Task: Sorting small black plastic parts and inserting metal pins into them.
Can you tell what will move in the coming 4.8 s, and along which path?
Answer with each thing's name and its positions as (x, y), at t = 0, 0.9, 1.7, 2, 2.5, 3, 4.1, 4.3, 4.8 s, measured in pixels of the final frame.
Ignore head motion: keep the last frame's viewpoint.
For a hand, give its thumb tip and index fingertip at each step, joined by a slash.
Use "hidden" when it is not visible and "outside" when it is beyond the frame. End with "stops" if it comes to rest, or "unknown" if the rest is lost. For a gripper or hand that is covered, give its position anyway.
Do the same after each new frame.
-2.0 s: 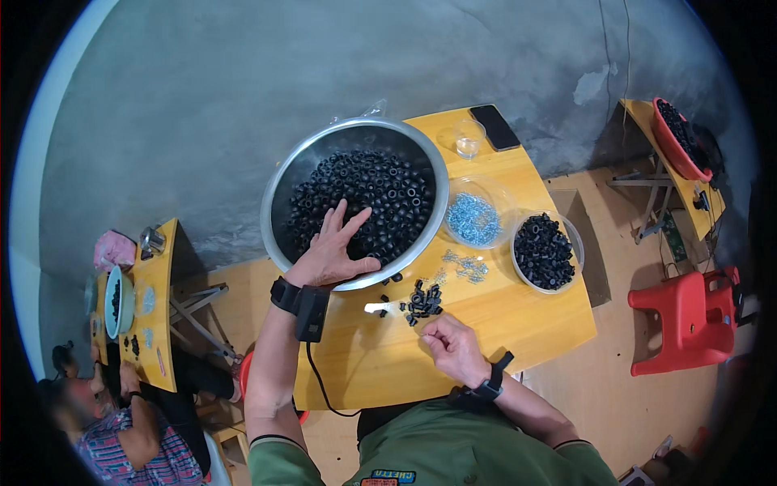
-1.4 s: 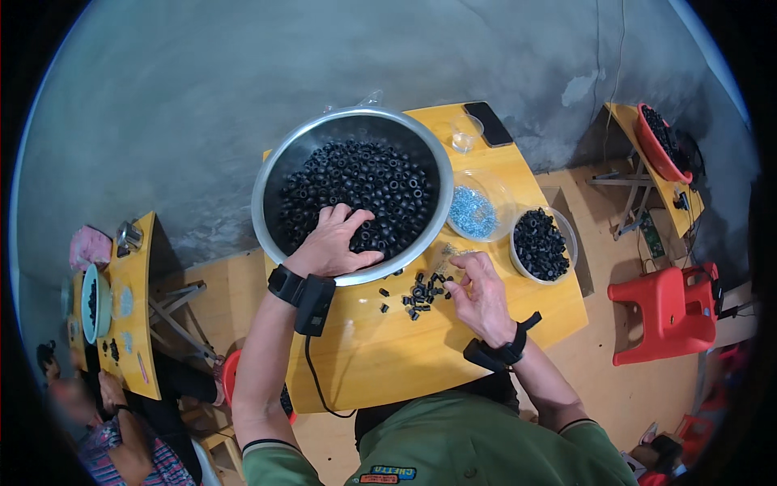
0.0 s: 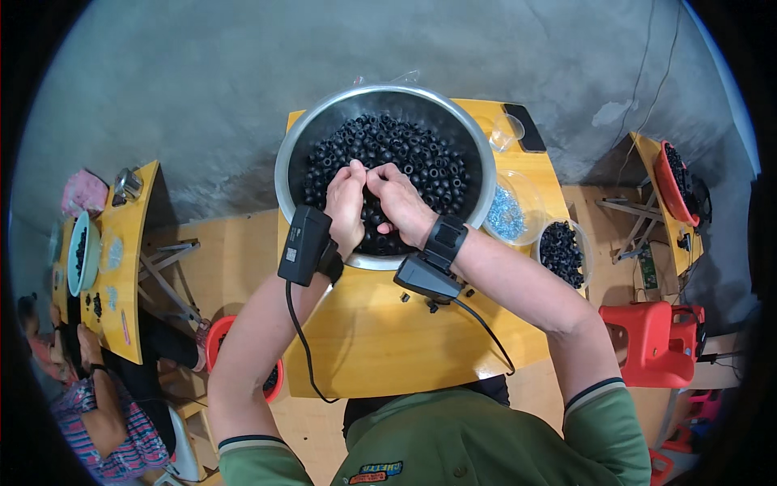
handful of black plastic caps: (368, 209) (380, 304) (409, 266) (410, 272) (394, 274) (401, 286) stops
left hand: (370, 168)/(378, 178) (361, 307)/(371, 293) (403, 287)/(409, 268) (407, 286)/(403, 263) (390, 288)/(370, 262) (381, 291)/(360, 261) (415, 339)/(412, 323) (417, 339)/(416, 323) (414, 337)/(413, 329)
right hand: (367, 177)/(368, 179) (380, 311)/(378, 299) (416, 283)/(416, 271) (418, 285)/(424, 267) (411, 288)/(410, 270) (423, 305)/(424, 273) (481, 291)/(483, 279) (484, 288)/(483, 283) (461, 331)/(465, 327)

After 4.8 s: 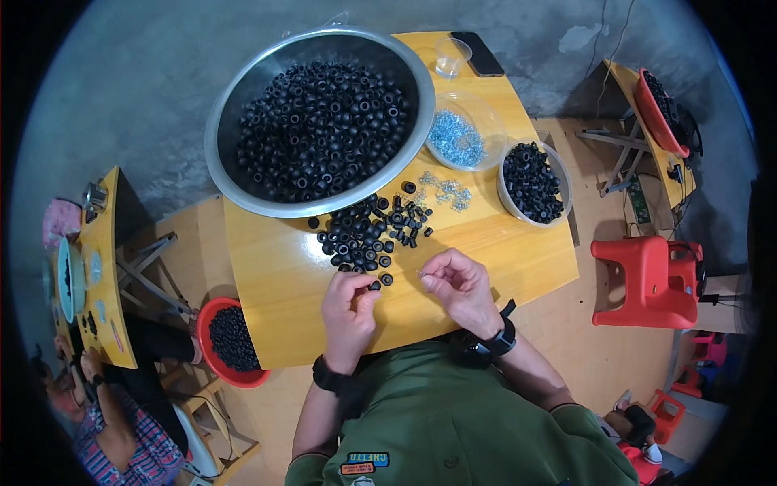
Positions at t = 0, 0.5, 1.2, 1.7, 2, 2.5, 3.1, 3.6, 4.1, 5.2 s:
round black plastic cap: (374, 286) (383, 293) (401, 298) (391, 304) (391, 307) (390, 301) (405, 315) (411, 317) (414, 318) (428, 339)
small metal spring: (421, 276) (400, 299) hidden hidden hidden hidden hidden hidden hidden hidden
left hand: (374, 288)/(371, 281) (368, 290)/(382, 283) (397, 301)/(402, 288) (393, 310)/(394, 296) (392, 309)/(393, 300) (392, 304)/(393, 296) (406, 316)/(407, 310) (411, 319)/(412, 311) (416, 321)/(414, 313) (434, 338)/(429, 330)
right hand: (424, 277)/(428, 272) (413, 297)/(410, 294) (422, 302)/(415, 296) (412, 308)/(404, 306) (422, 302)/(413, 294) (434, 238)/(437, 232) (425, 315)/(424, 308) (426, 318)/(427, 314) (434, 321)/(429, 320) (435, 341)/(425, 338)

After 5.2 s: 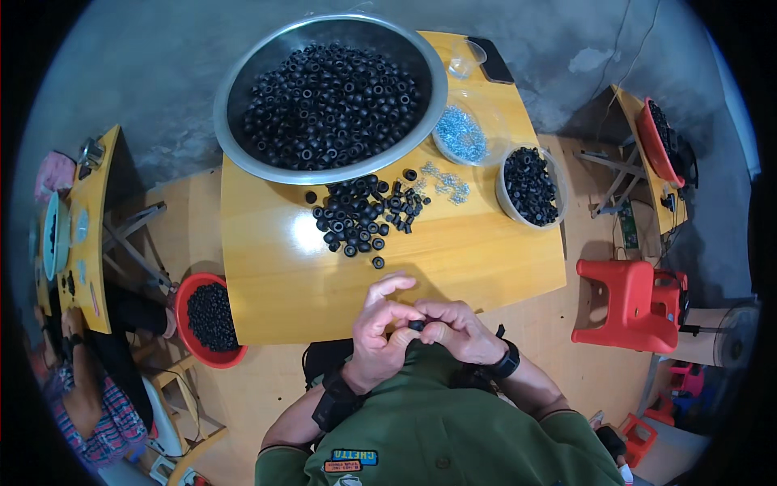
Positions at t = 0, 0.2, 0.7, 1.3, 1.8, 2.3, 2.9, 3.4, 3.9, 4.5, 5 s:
round black plastic cap: (415, 326) (416, 321) (337, 323) hidden hidden hidden hidden hidden hidden hidden hidden
round black plastic cap: (378, 262) (378, 262) (378, 262) (378, 262) (379, 267) (362, 269) (391, 284) (398, 291) (386, 304) (355, 288) (388, 304)
left hand: (422, 325)/(417, 316) (418, 323)/(419, 313) (340, 327)/(334, 314) (271, 307)/(267, 299) (378, 274)/(381, 259) (351, 265)/(363, 261) (381, 285)/(389, 276) (391, 295)/(398, 284) (393, 310)/(394, 299) (355, 292)/(357, 285) (390, 308)/(390, 298)
right hand: (422, 329)/(412, 325) (422, 323)/(409, 322) (391, 305)/(374, 305) (423, 246)/(426, 232) (449, 226)/(453, 217) (454, 218)/(456, 215) (408, 288)/(408, 282) (412, 293)/(413, 289) (395, 306)/(399, 303) (412, 233)/(407, 224) (411, 303)/(406, 298)

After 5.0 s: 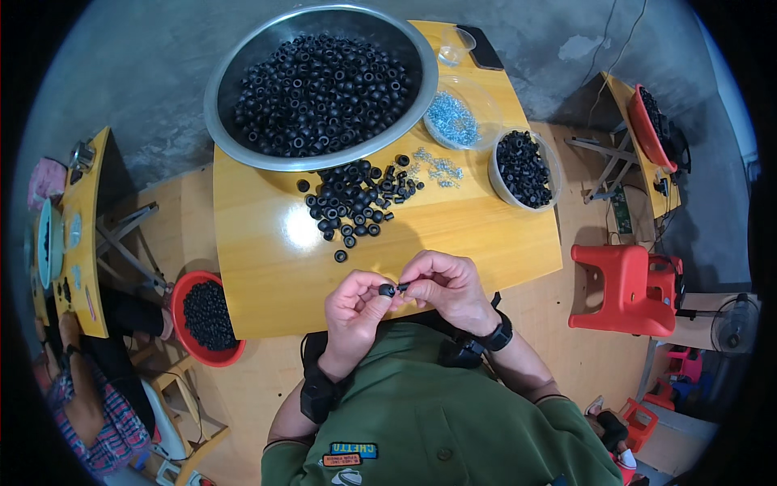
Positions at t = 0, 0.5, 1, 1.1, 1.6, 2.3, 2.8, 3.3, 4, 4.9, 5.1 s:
round black plastic cap: (386, 290) (394, 295) (396, 296) (393, 297) (404, 300) (405, 306) (388, 304) hidden hidden hidden hidden
round black plastic cap: (340, 255) (340, 255) (340, 255) (340, 255) (340, 255) (340, 255) (340, 255) (340, 255) (340, 255) (380, 283) (375, 283)
left hand: (388, 294)/(388, 284) (397, 302)/(394, 293) (398, 298)/(392, 293) (396, 299)/(390, 293) (404, 303)/(393, 298) (412, 306)/(403, 299) (401, 304)/(393, 288) (187, 337)/(186, 326) (340, 273)/(332, 255) (390, 290)/(384, 275) (385, 288)/(385, 271)
right hand: (409, 289)/(404, 283) (409, 293)/(406, 287) (403, 301)/(409, 298) (402, 302)/(409, 299) (412, 301)/(416, 299) (412, 309)/(397, 306) (391, 296)/(376, 298) (407, 257)/(406, 242) (384, 248)/(382, 234) (446, 195)/(445, 186) (444, 198)/(443, 193)

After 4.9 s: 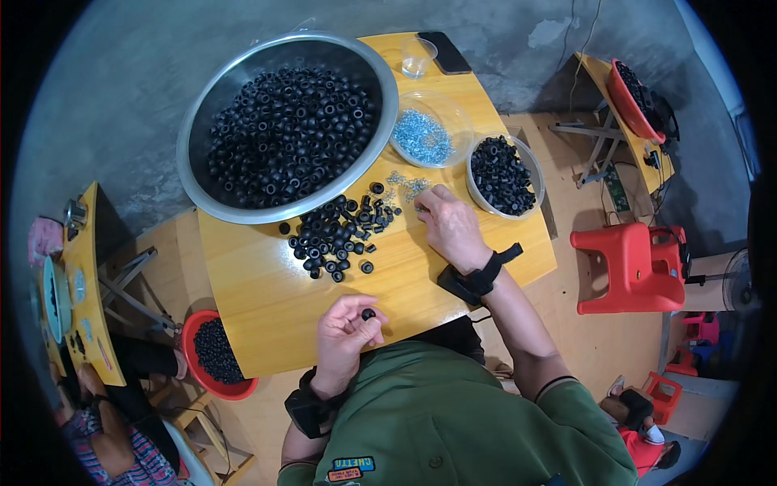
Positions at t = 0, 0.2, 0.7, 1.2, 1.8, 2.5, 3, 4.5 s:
round black plastic cap: (368, 315) (363, 314) (364, 298) (373, 287) (378, 294) (372, 291) (377, 296) (382, 300)
tangled clump of metal springs: hidden hidden (404, 253) (392, 278) (398, 282) (389, 278) (397, 283) (402, 294)
left hand: (379, 319)/(372, 304) (375, 317)/(373, 300) (377, 294)/(382, 283) (387, 282)/(387, 276) (394, 286)/(393, 289) (388, 281)/(387, 278) (394, 287)/(394, 288) (392, 287)/(400, 301)
right hand: (426, 213)/(423, 206) (424, 218)/(422, 213) (411, 258)/(405, 250) (401, 278)/(396, 276) (408, 281)/(403, 276) (402, 281)/(403, 276) (413, 283)/(410, 278) (410, 294)/(407, 292)

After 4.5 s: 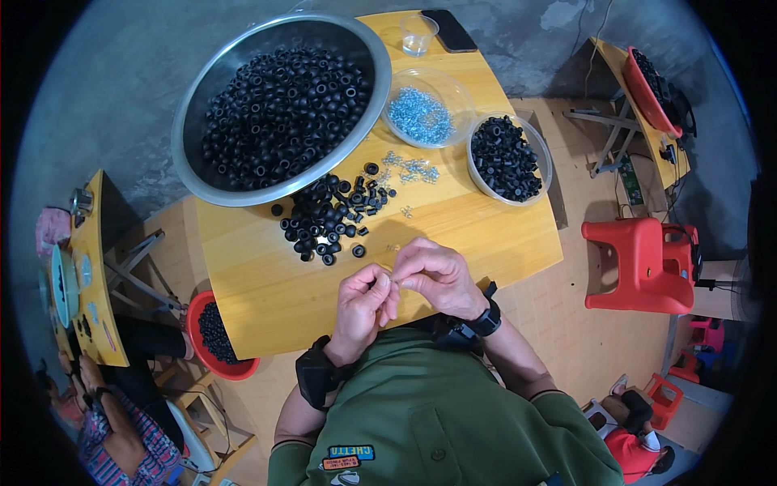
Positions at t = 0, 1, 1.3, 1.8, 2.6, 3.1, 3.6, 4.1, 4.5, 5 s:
round black plastic cap: (371, 286) hidden hidden hidden (369, 269) (367, 273) hidden hidden hidden (359, 262)
tangled clump of metal springs: (393, 281) (394, 279) hidden hidden (404, 221) (392, 251) (389, 259) (395, 258) (397, 262) hidden
left hand: (384, 273)/(392, 288) (382, 271)/(388, 280) (386, 276)/(393, 296) (385, 267)/(389, 281) (390, 252)/(384, 241) (394, 255)/(390, 248) (387, 259)/(392, 262) (386, 259)/(395, 271) (386, 262)/(395, 275) (383, 245)/(384, 250)
right hand: (402, 281)/(398, 279) (402, 280)/(397, 275) (416, 298)/(397, 298) (416, 244)/(409, 238) (419, 222)/(420, 220) (405, 254)/(406, 253) (413, 261)/(405, 260) (410, 258)/(408, 254) (407, 264)/(408, 256) (423, 225)/(422, 219)

